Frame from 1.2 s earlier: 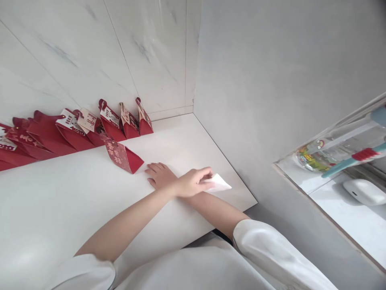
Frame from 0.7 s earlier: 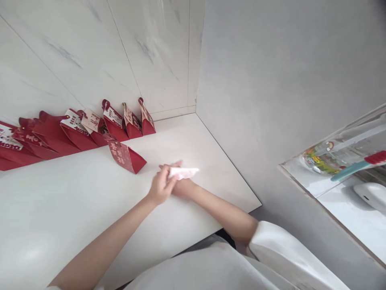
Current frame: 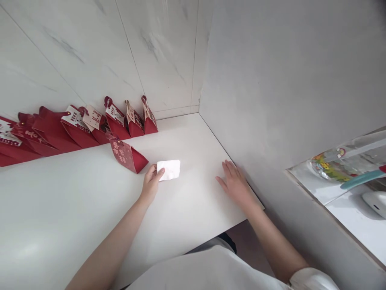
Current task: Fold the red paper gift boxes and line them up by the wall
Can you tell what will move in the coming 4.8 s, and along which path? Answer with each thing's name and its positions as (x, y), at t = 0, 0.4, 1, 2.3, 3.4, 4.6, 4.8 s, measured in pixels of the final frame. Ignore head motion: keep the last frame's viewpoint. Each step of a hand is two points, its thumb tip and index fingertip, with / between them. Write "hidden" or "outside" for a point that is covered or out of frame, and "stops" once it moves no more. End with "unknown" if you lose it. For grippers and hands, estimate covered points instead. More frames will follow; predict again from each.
white paper tissue: (169, 169) (201, 188) hidden (244, 183) (243, 182) (213, 143) (210, 138)
left hand: (164, 169)/(164, 168) (189, 183)/(190, 179) (179, 182)/(181, 172) (180, 183)/(182, 173) (210, 241)/(220, 212) unknown
right hand: (217, 177)/(222, 162) (213, 195)/(200, 184) (224, 181)/(230, 165) (247, 189)/(239, 183) (253, 202)/(240, 186) (202, 141)/(207, 134) (206, 147)/(212, 139)

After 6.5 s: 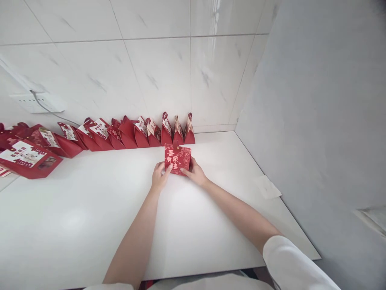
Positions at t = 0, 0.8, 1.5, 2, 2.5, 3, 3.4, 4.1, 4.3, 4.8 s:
red floral gift box: (177, 159) (180, 158) (174, 155) (175, 155) (176, 156) (177, 160) (177, 158) (187, 162) (182, 157) (180, 154)
left hand: (170, 165)/(169, 162) (173, 164)/(175, 158) (175, 169)/(181, 164) (177, 169)/(180, 167) (176, 167)/(172, 157) (164, 161)/(169, 157) (167, 160)/(172, 159) (189, 181)/(181, 156) (184, 171)/(176, 154) (178, 169)/(176, 159)
right hand: (180, 168)/(187, 153) (190, 159)/(192, 149) (188, 169)/(192, 159) (190, 163)/(189, 164) (191, 165)/(189, 164) (188, 161)/(188, 153) (189, 159)/(186, 153) unknown

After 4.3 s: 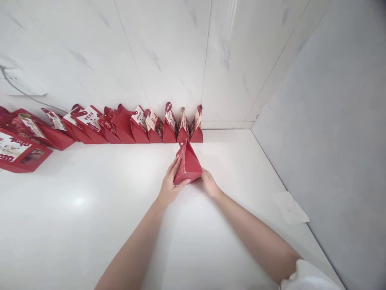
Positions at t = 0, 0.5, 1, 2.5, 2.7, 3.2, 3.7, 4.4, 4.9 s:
red floral gift box: (188, 163) (186, 159) (185, 166) (187, 156) (187, 155) (190, 156) (187, 159) (190, 158) (190, 157)
left hand: (189, 181)/(180, 158) (181, 176)/(180, 162) (185, 179)/(178, 160) (183, 176)/(177, 159) (177, 173)/(169, 158) (174, 172)/(173, 161) (175, 175)/(181, 169) (181, 173)/(179, 161) (171, 168)/(176, 162)
right hand: (197, 169)/(187, 166) (194, 176)/(193, 157) (191, 178)/(191, 159) (194, 173)/(192, 159) (201, 164)/(200, 155) (203, 165)/(201, 161) (204, 162)/(199, 161) (197, 169)/(191, 160) (194, 174)/(203, 154)

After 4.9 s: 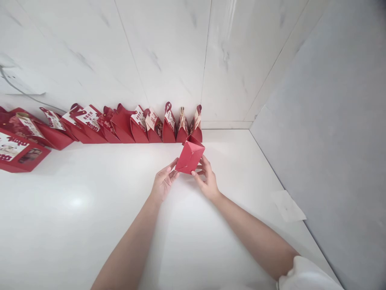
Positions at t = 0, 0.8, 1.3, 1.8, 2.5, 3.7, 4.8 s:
red floral gift box: (189, 156) (184, 163) (189, 164) (16, 225) outside hidden hidden
red cartoon couple gift box: (196, 126) (196, 126) (196, 126) (196, 126) (196, 126) (196, 126) (190, 157)
left hand: (171, 167)/(176, 162) (172, 173)/(163, 158) (156, 173)/(156, 166) (172, 176)/(176, 173) (174, 179)/(181, 177) (175, 176)/(180, 174) (180, 170)/(175, 162)
right hand: (193, 173)/(202, 154) (192, 172)/(199, 164) (189, 177)/(197, 165) (37, 259)/(55, 221) outside (148, 147)/(145, 139) (200, 160)/(200, 155)

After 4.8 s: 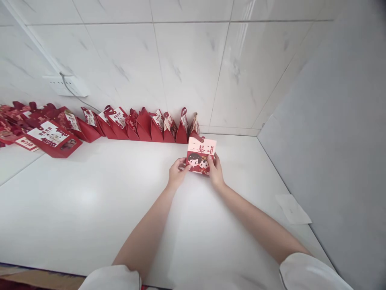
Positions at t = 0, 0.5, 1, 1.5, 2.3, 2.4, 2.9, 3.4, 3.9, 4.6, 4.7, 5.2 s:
red cartoon couple gift box: (200, 155) (198, 155) (197, 155) (196, 156) (196, 156) (196, 156) (187, 154) (191, 155) (192, 155) (195, 155) (195, 155) (197, 160)
left hand: (191, 165)/(187, 158) (192, 163)/(193, 158) (189, 161)/(192, 158) (186, 160)/(190, 159) (186, 159)/(190, 158) (186, 159)/(190, 159) (176, 158)/(180, 158) (178, 157)/(182, 158) (180, 158)/(184, 159) (188, 162)/(183, 152) (192, 163)/(182, 151) (196, 165)/(190, 157)
right hand: (210, 157)/(210, 153) (210, 155)/(207, 159) (209, 157)/(206, 159) (208, 157)/(207, 160) (208, 157)/(206, 160) (208, 157)/(206, 160) (232, 151)/(217, 148) (229, 150)/(210, 148) (228, 149)/(224, 163) (215, 163)/(220, 163) (214, 163)/(220, 163) (215, 158)/(215, 162)

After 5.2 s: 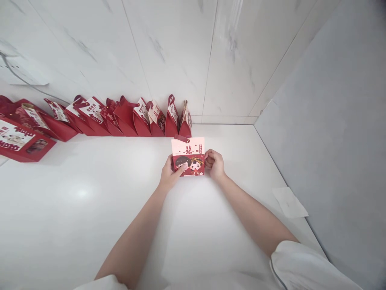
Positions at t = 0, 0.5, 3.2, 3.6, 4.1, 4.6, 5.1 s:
left hand: (186, 165)/(179, 155) (187, 166)/(180, 156) (188, 165)/(181, 156) (188, 165)/(181, 156) (177, 159)/(178, 153) (174, 158)/(178, 152) (178, 161)/(170, 146)
right hand: (208, 155)/(207, 159) (205, 204)/(205, 200) (320, 154)/(276, 194) (296, 175)/(272, 199) (197, 151)/(205, 138) (197, 153)/(192, 151) (200, 152)/(194, 148)

